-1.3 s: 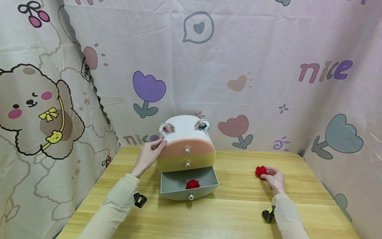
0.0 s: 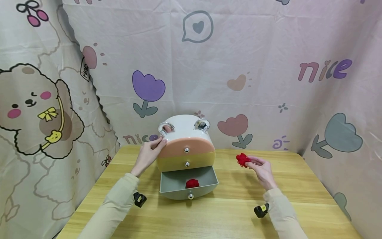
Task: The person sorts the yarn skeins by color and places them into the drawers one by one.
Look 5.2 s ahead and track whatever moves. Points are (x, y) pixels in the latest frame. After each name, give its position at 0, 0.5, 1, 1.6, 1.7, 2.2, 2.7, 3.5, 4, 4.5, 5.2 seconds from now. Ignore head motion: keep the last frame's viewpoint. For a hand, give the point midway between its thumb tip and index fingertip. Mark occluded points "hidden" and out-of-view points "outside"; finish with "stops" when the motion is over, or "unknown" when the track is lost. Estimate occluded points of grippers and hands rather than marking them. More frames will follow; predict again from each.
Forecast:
red yarn skein: (243, 160) (228, 161) (215, 166) (192, 172) stops
right hand: (243, 161) (229, 163) (216, 168) (213, 167) (213, 168) (213, 170) (212, 177) (201, 193) (193, 197) (188, 200) (187, 199)

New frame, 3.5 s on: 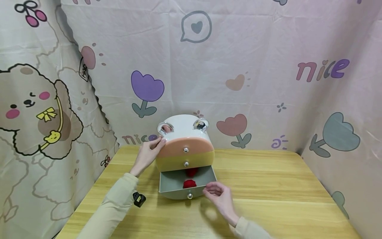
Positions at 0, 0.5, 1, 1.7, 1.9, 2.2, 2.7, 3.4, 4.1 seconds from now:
gray-green drawer with silver knob: (188, 185) (188, 185) (188, 185) (188, 184) (188, 183) (187, 180) (186, 177) (185, 174) (186, 174)
right hand: (200, 192) (192, 197) (187, 199) (187, 198) (187, 196) (185, 192) (184, 186) (183, 179) (183, 178)

